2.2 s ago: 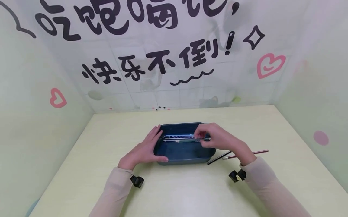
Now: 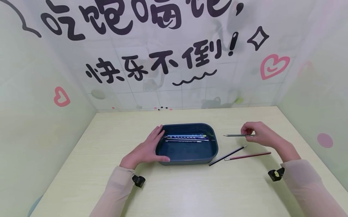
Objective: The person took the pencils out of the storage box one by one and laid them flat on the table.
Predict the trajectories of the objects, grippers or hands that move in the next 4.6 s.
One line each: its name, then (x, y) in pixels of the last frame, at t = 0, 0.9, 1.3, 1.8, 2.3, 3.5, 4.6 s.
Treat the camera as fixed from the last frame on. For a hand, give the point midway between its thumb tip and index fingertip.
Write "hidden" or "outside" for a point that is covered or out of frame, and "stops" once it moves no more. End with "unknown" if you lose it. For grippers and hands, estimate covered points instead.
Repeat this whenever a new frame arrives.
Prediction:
teal pencil: (245, 135) (248, 138) (249, 140) (247, 142) (245, 142) (248, 142) (248, 142)
right hand: (240, 137) (245, 138) (246, 139) (245, 141) (245, 140) (239, 139) (228, 137)

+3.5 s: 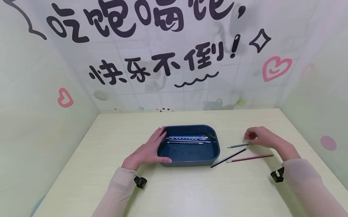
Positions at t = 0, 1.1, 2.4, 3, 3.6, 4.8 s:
right hand: (241, 141) (229, 139) (218, 141) (213, 142) (208, 144) (196, 145)

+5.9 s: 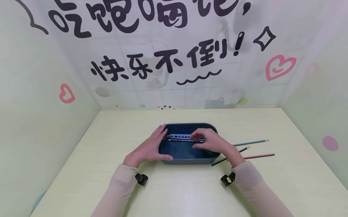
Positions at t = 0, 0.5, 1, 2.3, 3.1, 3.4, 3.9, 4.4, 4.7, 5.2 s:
dark navy pencil: (185, 141) (185, 141) (186, 140) (187, 148) (186, 151) (187, 150) (188, 149) (190, 146) (195, 145) (206, 142)
right hand: (186, 142) (183, 143) (182, 143) (184, 149) (184, 150) (186, 150) (187, 149) (190, 146) (195, 145) (207, 142)

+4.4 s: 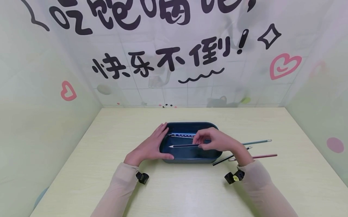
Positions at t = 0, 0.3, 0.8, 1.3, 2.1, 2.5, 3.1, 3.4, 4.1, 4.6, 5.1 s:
dark navy pencil: (191, 145) (196, 145) (208, 142) (220, 139) (232, 136) (237, 137) (242, 138) (244, 138) (248, 138) stops
right hand: (191, 145) (196, 145) (208, 141) (219, 140) (230, 137) (235, 138) (240, 139) (243, 138) (247, 139) stops

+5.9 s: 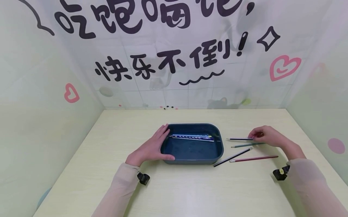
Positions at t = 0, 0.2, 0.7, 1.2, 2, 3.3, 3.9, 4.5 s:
right hand: (245, 140) (245, 140) (244, 140) (243, 140) (242, 139) (240, 139) (238, 140) (235, 141)

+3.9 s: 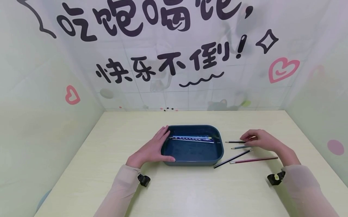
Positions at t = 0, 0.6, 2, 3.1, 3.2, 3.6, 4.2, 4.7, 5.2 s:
right hand: (238, 142) (235, 143) (224, 143) (214, 141) (213, 141) (211, 140) (206, 139) (203, 140) (198, 140)

